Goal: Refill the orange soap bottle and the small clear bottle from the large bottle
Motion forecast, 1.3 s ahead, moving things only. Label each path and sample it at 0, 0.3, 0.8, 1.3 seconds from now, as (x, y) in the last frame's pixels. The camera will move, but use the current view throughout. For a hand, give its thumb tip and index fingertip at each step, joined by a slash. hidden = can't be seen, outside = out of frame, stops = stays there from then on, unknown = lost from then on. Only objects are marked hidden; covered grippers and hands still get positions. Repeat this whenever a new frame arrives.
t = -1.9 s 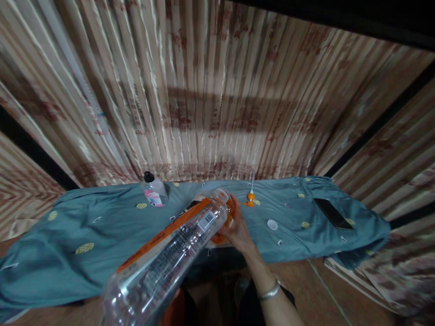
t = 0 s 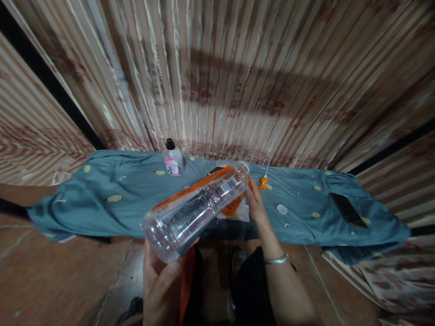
right hand: (244, 186)/(241, 174) (233, 193)/(238, 176) stops

